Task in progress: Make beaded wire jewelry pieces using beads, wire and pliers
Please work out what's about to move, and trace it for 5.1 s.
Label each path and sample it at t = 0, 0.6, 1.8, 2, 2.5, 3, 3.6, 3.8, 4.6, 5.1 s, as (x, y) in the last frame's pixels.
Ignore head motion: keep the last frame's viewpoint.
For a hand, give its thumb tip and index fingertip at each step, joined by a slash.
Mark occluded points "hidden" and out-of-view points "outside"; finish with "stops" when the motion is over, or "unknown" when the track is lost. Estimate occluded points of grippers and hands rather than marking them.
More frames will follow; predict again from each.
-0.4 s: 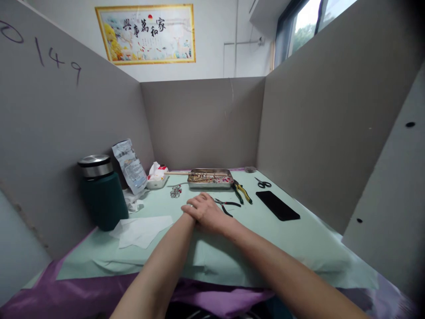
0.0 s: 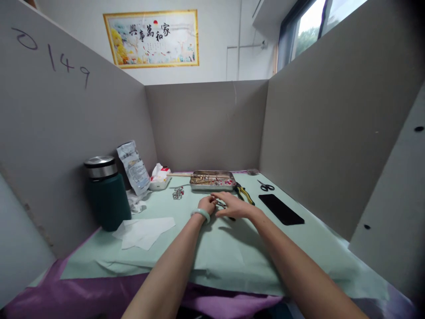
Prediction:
right hand: (217, 215)/(211, 194) (220, 211)/(221, 210) (220, 205)/(219, 207) (220, 205)/(220, 207) (222, 207)/(220, 206) (222, 206)/(221, 206) (223, 205)/(222, 205) (223, 206)/(222, 204) (223, 205)/(221, 204) (221, 205)/(219, 205)

